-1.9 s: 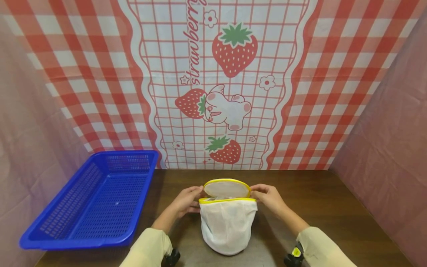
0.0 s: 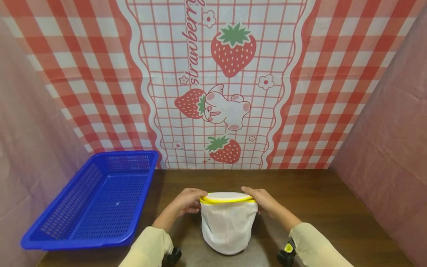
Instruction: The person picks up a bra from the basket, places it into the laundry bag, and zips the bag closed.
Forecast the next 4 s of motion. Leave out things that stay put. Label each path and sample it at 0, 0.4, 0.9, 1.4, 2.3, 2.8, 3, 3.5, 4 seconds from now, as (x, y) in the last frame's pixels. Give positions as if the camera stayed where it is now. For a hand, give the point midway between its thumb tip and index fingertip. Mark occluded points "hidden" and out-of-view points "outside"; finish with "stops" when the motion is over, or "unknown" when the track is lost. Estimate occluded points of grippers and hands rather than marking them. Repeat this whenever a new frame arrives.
left hand: (212, 194) (212, 192) (215, 194) (216, 194) (225, 185) (222, 187) stops
right hand: (246, 193) (246, 192) (245, 187) (238, 187) (237, 191) (237, 189) (234, 185) (231, 186) (228, 188)

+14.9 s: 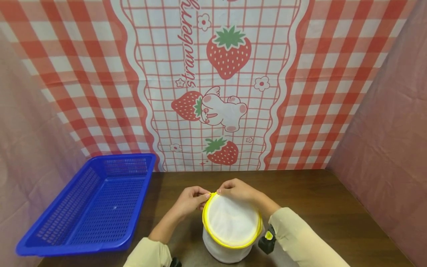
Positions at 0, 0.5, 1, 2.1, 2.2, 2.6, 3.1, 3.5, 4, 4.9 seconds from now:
left hand: (215, 194) (214, 193) (213, 192) (217, 184) stops

